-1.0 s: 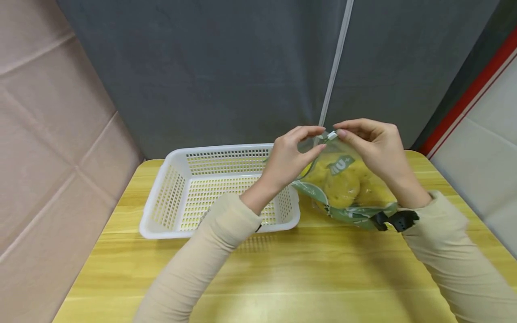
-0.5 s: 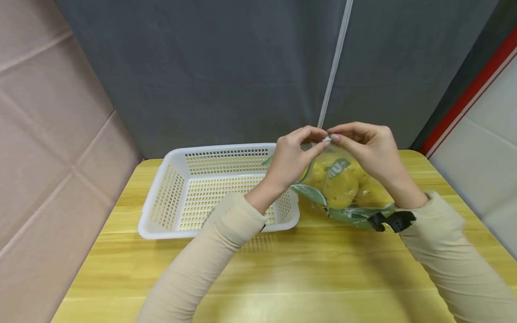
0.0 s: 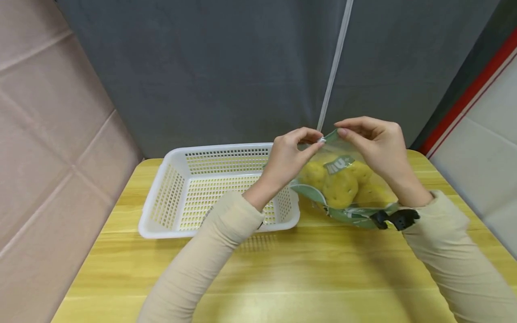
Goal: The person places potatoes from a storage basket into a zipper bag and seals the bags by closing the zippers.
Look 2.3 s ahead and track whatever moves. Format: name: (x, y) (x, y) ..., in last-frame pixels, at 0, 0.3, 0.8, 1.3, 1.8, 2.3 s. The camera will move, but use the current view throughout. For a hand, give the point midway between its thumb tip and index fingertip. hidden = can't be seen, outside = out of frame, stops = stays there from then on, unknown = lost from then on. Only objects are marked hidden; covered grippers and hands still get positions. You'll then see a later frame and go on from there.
left hand: (325, 140) (325, 144) (321, 145) (320, 148) (316, 152) unknown
right hand: (338, 130) (332, 136) (338, 137) (341, 135) (348, 138) unknown

